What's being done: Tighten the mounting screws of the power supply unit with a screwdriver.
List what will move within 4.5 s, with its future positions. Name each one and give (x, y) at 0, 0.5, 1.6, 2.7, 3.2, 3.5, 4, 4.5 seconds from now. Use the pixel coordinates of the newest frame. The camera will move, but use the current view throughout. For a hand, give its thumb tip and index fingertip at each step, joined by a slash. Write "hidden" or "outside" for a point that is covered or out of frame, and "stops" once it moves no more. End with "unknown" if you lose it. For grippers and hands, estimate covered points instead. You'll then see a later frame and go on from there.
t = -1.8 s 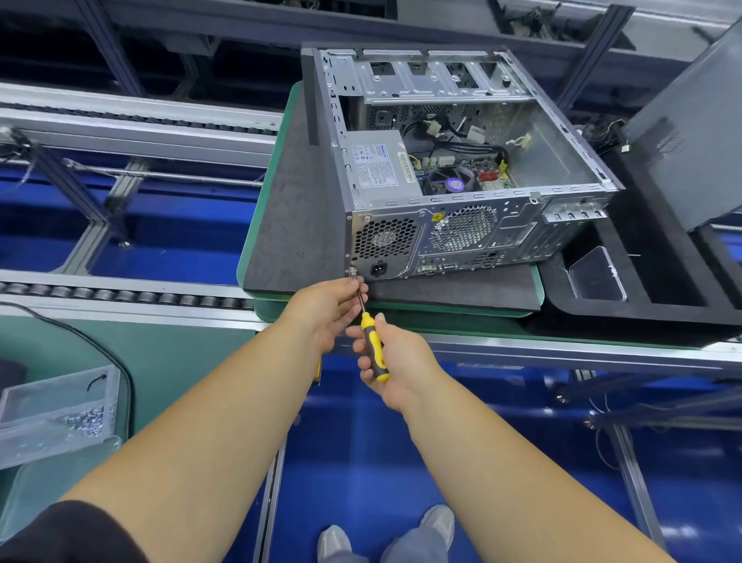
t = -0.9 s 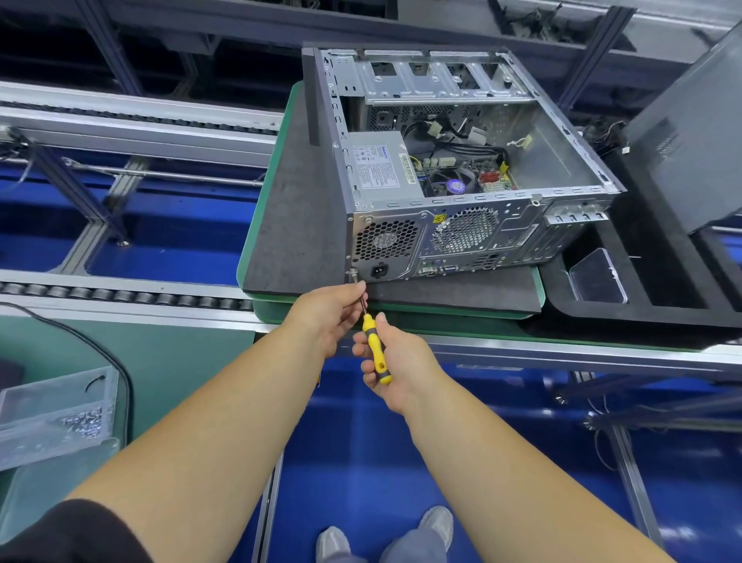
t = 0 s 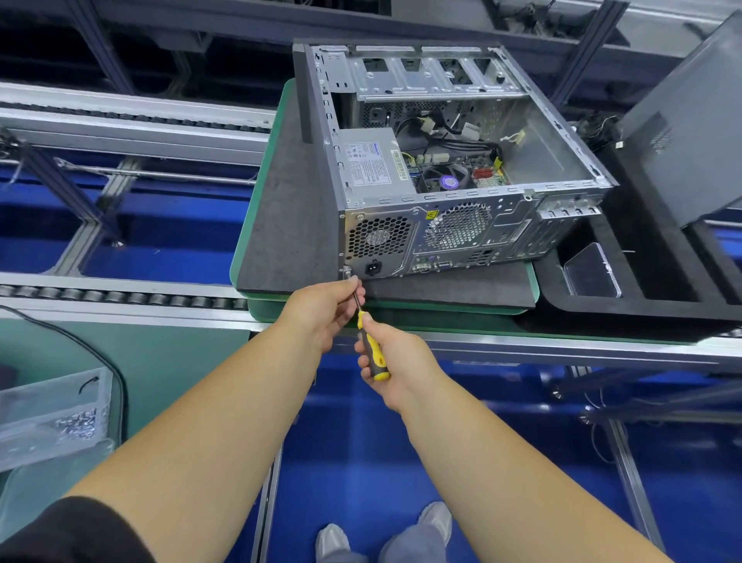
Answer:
yellow and black screwdriver: (370, 338) (370, 337) (368, 334) (373, 336) (442, 302) (507, 283) (663, 260) (676, 246)
left hand: (356, 279)/(359, 285) (360, 276)/(361, 290) (354, 282)/(364, 283) (364, 277)/(362, 291) (376, 288)/(381, 295) (426, 289)/(427, 292) (542, 271)/(546, 270) (569, 258)/(576, 258)
right hand: (358, 317)/(352, 337) (361, 318)/(353, 340) (370, 314)/(345, 338) (377, 315)/(348, 337) (447, 289)/(441, 302) (516, 262)/(502, 283) (674, 243)/(659, 260) (687, 233)/(679, 244)

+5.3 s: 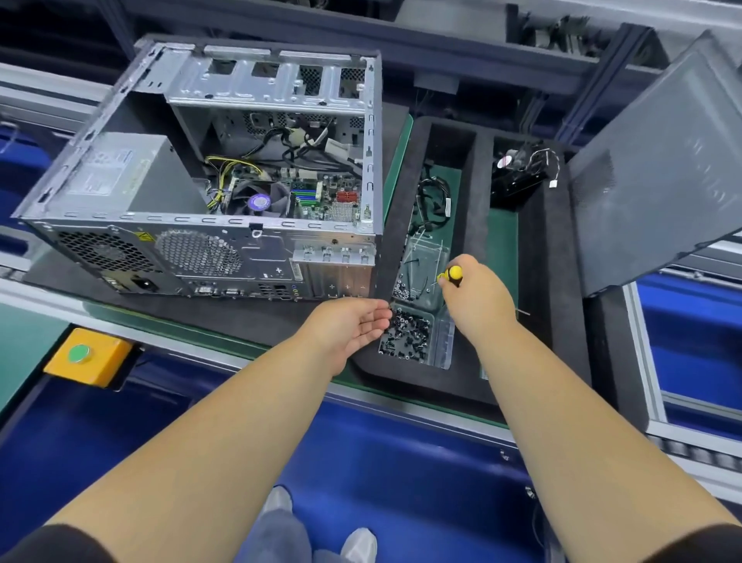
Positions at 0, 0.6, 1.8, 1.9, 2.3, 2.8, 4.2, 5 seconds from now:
yellow and black screwdriver: (450, 276) (449, 274) (605, 329) (611, 332) (596, 335) (556, 318) (431, 296) (413, 306)
left hand: (377, 302)/(386, 305) (370, 305)/(381, 307) (473, 326)/(476, 327) (467, 327)/(471, 326) (439, 326)/(444, 320) (437, 262)/(427, 273) (360, 304)/(378, 305) (356, 313)/(370, 310)
right hand: (446, 274)/(451, 275) (446, 272)/(451, 273) (638, 316)/(624, 329) (647, 320)/(628, 333) (631, 325)/(613, 339) (579, 307)/(568, 320) (421, 297)/(439, 301) (404, 310)/(415, 311)

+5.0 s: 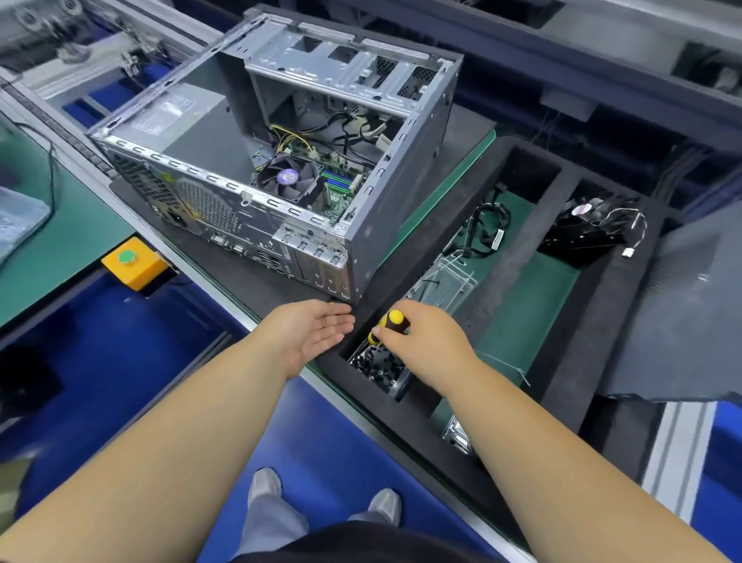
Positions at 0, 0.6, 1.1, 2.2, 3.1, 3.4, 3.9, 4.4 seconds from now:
yellow and black screwdriver: (387, 325) (444, 293) (523, 281) (357, 126) (101, 125) (219, 135) (223, 166) (148, 211)
open metal computer case: (284, 157) (284, 157) (284, 157) (284, 157) (284, 157) (283, 148) (280, 160) (246, 188)
small silver screw: hidden (390, 329) (441, 304) (243, 188) (25, 38) (174, 51) (195, 85) (128, 119)
left hand: (334, 310)/(349, 312) (367, 317)/(375, 323) (435, 304)/(437, 308) (254, 181)/(272, 183) (57, 161)/(58, 137) (121, 169)/(142, 121) (99, 175)/(130, 133) (66, 208)/(96, 157)
right hand: (376, 325)/(389, 331) (445, 279)/(455, 299) (534, 267)/(533, 282) (382, 94)/(383, 132) (117, 138)/(102, 165) (231, 150)/(214, 176) (234, 177)/(214, 208) (154, 224)/(141, 243)

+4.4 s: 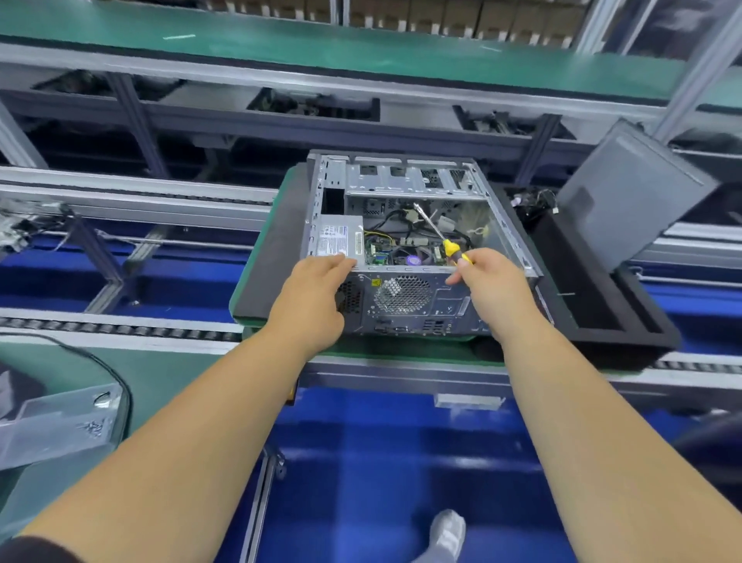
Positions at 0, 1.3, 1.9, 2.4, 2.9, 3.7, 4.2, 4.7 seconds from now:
yellow and black screwdriver: (454, 252) (371, 389) (363, 387) (363, 385) (364, 392) stops
small silver screw: (416, 207) (359, 333) stops
left hand: (327, 305)/(349, 253) (358, 342)/(364, 338) (356, 338)/(362, 339) (358, 337)/(363, 338) (357, 341)/(365, 343) stops
right hand: (466, 256)/(452, 276) (372, 394)/(364, 401) (366, 387)/(355, 391) (357, 379)/(359, 390) (369, 378)/(348, 392) (366, 376)/(345, 390) (365, 376)/(346, 387) (357, 373)/(348, 387)

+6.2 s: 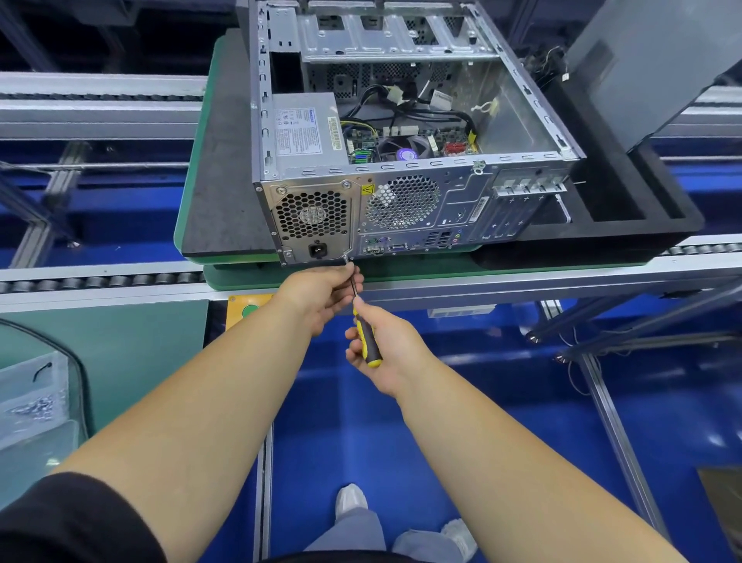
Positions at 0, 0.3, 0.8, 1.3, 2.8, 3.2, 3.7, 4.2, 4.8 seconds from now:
yellow and black screwdriver: (363, 327) (359, 327) (362, 327) (364, 326) (372, 321) (395, 318) (526, 151) (564, 120) (521, 76)
open metal computer case: (401, 133) (401, 133) (401, 133) (401, 133) (401, 133) (401, 133) (401, 133) (386, 129) (367, 96)
left hand: (352, 266)/(356, 270) (352, 265)/(357, 273) (354, 267)/(356, 273) (357, 263)/(356, 273) (355, 259)/(356, 265) (366, 237)/(383, 254) (413, 142)/(433, 127) (406, 111)/(356, 87) (379, 80)/(342, 61)
right hand: (353, 300)/(345, 321) (355, 303)/(341, 325) (349, 305)/(347, 323) (348, 303)/(345, 323) (363, 294)/(349, 318) (386, 289)/(376, 313) (479, 164)/(492, 177) (516, 180)/(544, 92) (483, 127)/(507, 64)

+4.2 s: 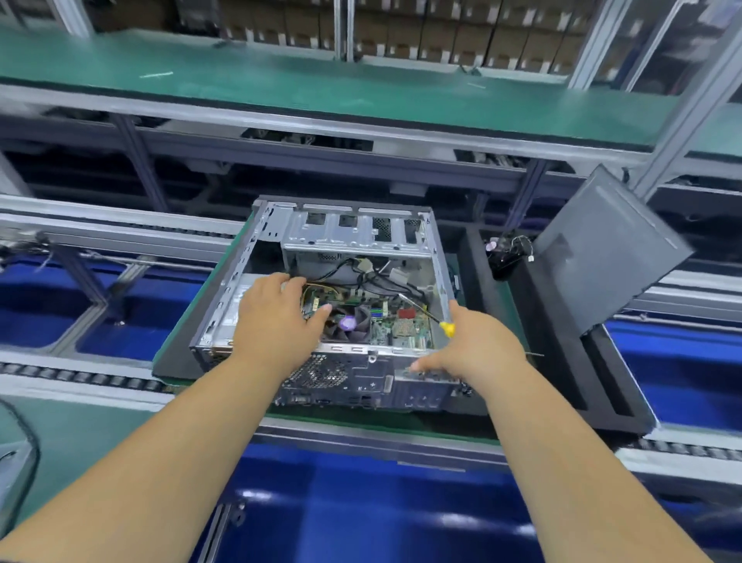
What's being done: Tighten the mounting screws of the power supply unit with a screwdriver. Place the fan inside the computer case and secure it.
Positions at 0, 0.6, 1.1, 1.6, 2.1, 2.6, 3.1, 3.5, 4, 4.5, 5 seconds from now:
yellow and black screwdriver: (446, 329) (427, 285) (405, 269) (470, 275) (506, 314) (504, 326) stops
open metal computer case: (330, 302) (329, 271) (323, 255) (314, 255) stops
black cooling fan with wire: (506, 255) (506, 255) (506, 255) (506, 255) (506, 255) (506, 255) (506, 255) (503, 245) (512, 236) (509, 194) (444, 207)
left hand: (325, 303)/(299, 278) (323, 271)/(303, 253) (313, 254)/(297, 234) (373, 243)/(374, 222) (457, 246)/(458, 230) (471, 251)/(471, 238) (476, 234)/(478, 223) (479, 222)/(481, 211) (479, 225)/(481, 215) (479, 192)/(472, 174) (432, 186)/(445, 178)
right hand: (408, 369)/(451, 296) (395, 317)/(434, 266) (374, 297)/(417, 254) (470, 271)/(478, 284) (498, 307)/(509, 315) (495, 315)/(508, 314) (512, 265)/(517, 269) (501, 254)/(506, 247) (510, 229)/(514, 214) (537, 180)/(531, 157) (478, 179)/(461, 154)

